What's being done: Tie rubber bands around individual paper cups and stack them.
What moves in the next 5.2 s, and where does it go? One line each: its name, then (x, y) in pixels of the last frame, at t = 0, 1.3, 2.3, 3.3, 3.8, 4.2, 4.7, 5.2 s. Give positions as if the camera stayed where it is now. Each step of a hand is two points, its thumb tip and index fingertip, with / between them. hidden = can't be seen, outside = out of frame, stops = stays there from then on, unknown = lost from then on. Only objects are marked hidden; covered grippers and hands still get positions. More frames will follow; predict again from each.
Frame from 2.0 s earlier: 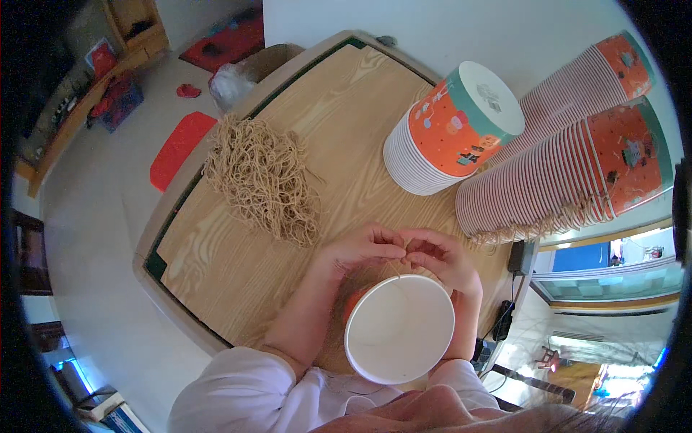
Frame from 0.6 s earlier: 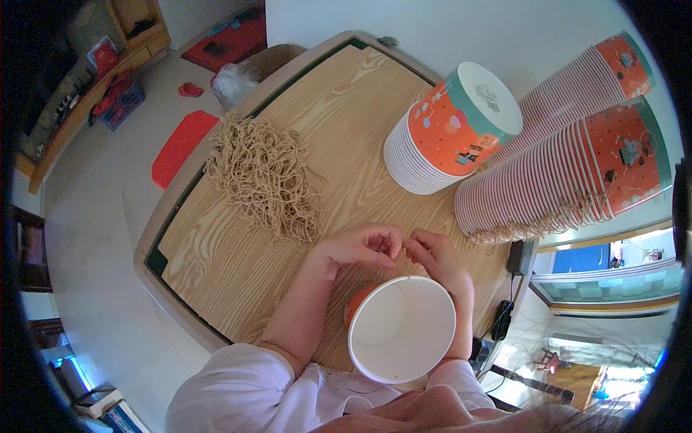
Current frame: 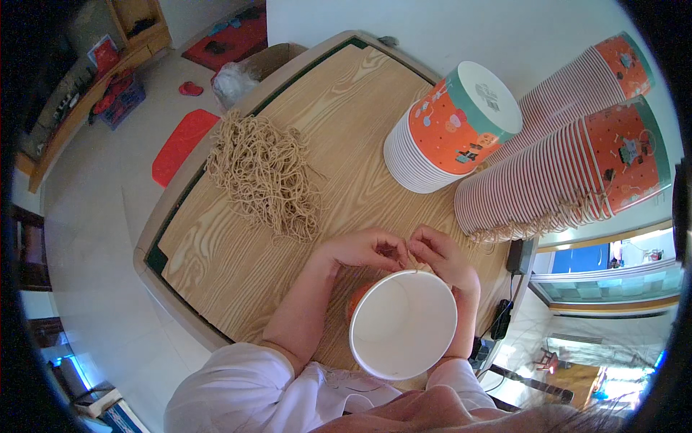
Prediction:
piece of tan twine: (412, 263) (408, 256) (402, 257) (412, 258) (414, 246) (414, 247) (413, 253) (415, 247)
left hand: (398, 273)/(405, 268) (402, 258)/(405, 254) (389, 244)/(390, 241) (391, 249)/(394, 241) (403, 240)/(406, 235) (403, 240)/(407, 233) (393, 228)/(393, 223) (405, 254)/(409, 242)
right hand: (409, 247)/(409, 249) (413, 255)/(413, 244) (417, 263)/(405, 265) (428, 258)/(414, 260) (411, 248)/(409, 238) (415, 250)/(412, 243) (415, 256)/(412, 251) (416, 249)/(410, 241)

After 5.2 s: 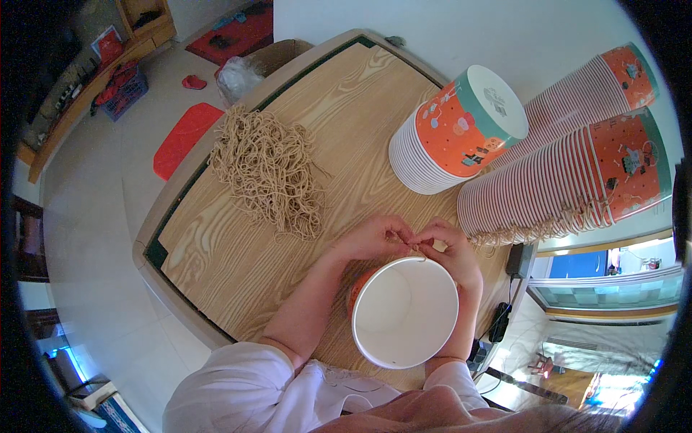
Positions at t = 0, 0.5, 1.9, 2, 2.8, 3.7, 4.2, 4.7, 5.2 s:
orange paper cup with white inside: (403, 312) (403, 314) (419, 262) (415, 261) (354, 274) (354, 274) (354, 274) (354, 274) (359, 266)
piece of tan twine: (417, 248) (418, 250) hidden hidden (386, 308) (382, 313) (380, 309) (381, 309) (364, 296)
left hand: (407, 254)/(411, 242) (405, 242)/(406, 236) (358, 225)/(387, 188) (359, 229)/(390, 193) (411, 270)/(411, 260) (407, 282)/(409, 257) (394, 268)/(398, 262) (399, 272)/(402, 262) (360, 240)/(356, 235)
right hand: (418, 250)/(412, 241) (415, 261)/(415, 255) (468, 261)/(466, 245) (466, 266)/(464, 250) (404, 275)/(421, 259) (410, 277)/(419, 268) (427, 276)/(438, 262) (415, 274)/(423, 266) (399, 233)/(401, 217)

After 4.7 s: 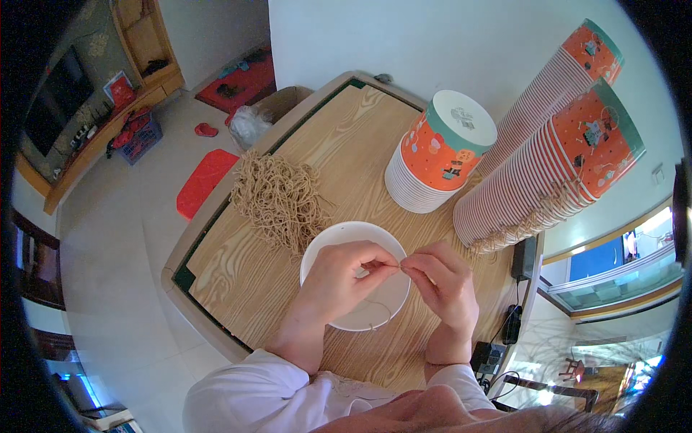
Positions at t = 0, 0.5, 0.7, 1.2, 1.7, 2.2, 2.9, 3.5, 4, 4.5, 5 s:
orange paper cup with white inside: (355, 277) (363, 277) (360, 278) (365, 279) (366, 278) (367, 276) (360, 273) (379, 289) (380, 307) (386, 327) (383, 330)
piece of tan twine: (378, 303) (366, 297) (351, 298) (357, 297) (359, 297) (356, 295) hidden hidden (357, 315) (393, 317) (383, 321)
left hand: (390, 270)/(392, 262) (358, 250)/(354, 245) (344, 239)/(339, 235) (353, 237)/(346, 234) (355, 235)/(349, 231) (357, 234)/(351, 229) (364, 228)/(360, 224) (399, 254)/(400, 246) (374, 260)/(370, 250) (386, 267)/(387, 257) (371, 281)/(375, 279)
right hand: (405, 272)/(410, 263) (395, 245)/(396, 232) (399, 253)/(393, 234) (405, 254)/(403, 235) (406, 257)/(404, 237) (406, 258)/(406, 237) (408, 264)/(408, 246) (417, 246)/(417, 235) (413, 238)/(413, 237) (402, 257)/(402, 256) (399, 260)/(399, 256)

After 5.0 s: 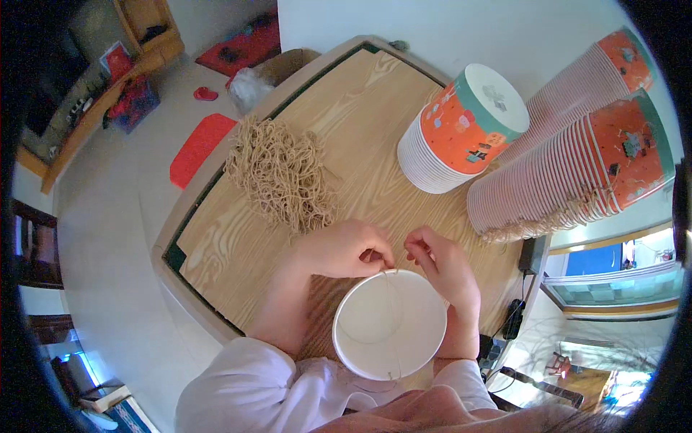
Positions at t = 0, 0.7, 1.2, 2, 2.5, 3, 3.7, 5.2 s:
piece of tan twine: (390, 314) (372, 317) (372, 316) (380, 318) (381, 320) (387, 320) (384, 322) (356, 322)
left hand: (380, 269)/(384, 267) (378, 271)/(383, 262) (387, 261)/(382, 269) (381, 275)/(377, 266) (393, 267)/(390, 258) (382, 283)/(378, 266) (380, 278)/(389, 256) (351, 285)/(361, 283)
right hand: (411, 247)/(412, 243) (388, 251)/(385, 248) (399, 264)/(398, 258) (393, 271)/(384, 263) (387, 283)/(387, 267) (400, 268)/(400, 259) (393, 280)/(385, 264) (403, 259)/(403, 252)

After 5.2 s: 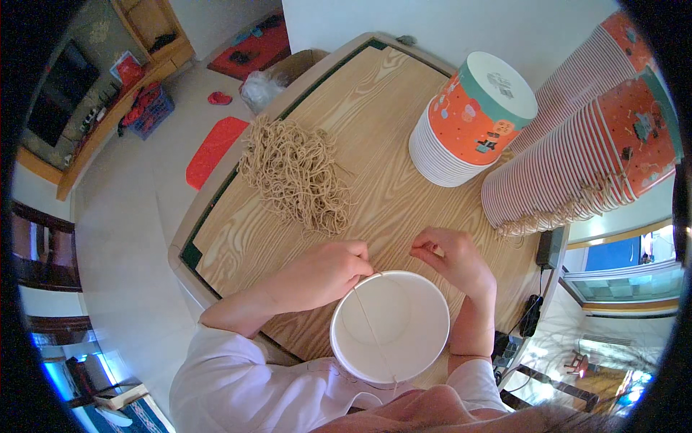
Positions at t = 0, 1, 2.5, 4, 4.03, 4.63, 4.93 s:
piece of tan twine: (367, 317) (378, 312) (388, 312) (411, 311) (411, 312) (401, 304) (402, 309)
left hand: (362, 279)/(372, 277) (385, 261)/(383, 259) (389, 257)/(392, 251) (387, 268)/(387, 247) (387, 267)/(388, 248) (391, 262)/(394, 254) (392, 265)/(396, 251)
right hand: (415, 253)/(415, 245) (408, 262)/(408, 254) stops

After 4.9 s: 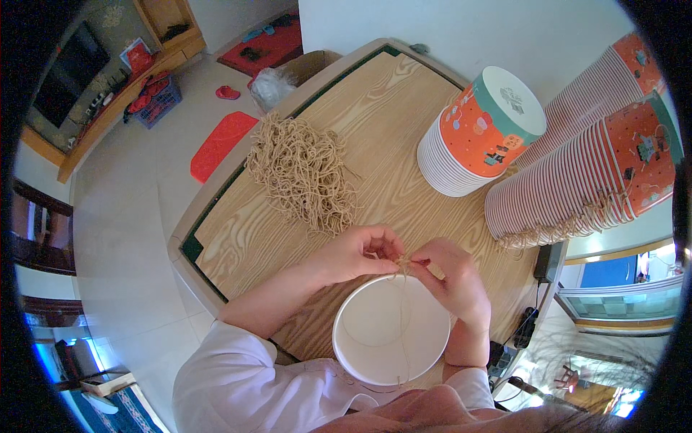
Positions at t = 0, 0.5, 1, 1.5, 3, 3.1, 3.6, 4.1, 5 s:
orange paper cup with white inside: (391, 329) (392, 329) (391, 331) (375, 329) (347, 383) (348, 387) (355, 386) (354, 390) (591, 254)
piece of tan twine: (403, 314) (404, 322) (408, 333) hidden (373, 335) (364, 335) (362, 332) (357, 344) hidden
left hand: (396, 270)/(400, 256) (390, 272)/(396, 253) (392, 286)/(394, 262) (351, 293)/(352, 282) (342, 351)/(341, 342) (349, 341)/(347, 335) (353, 325)/(352, 327) (336, 344)/(337, 338) (556, 298)/(558, 167)
right hand: (414, 269)/(417, 260) (427, 261)/(432, 254) (413, 281)/(420, 274) (427, 286)/(423, 271) (377, 332)/(373, 323) (375, 332)/(374, 322) (369, 335)/(372, 326) (371, 342)/(369, 337) (607, 328)/(637, 264)

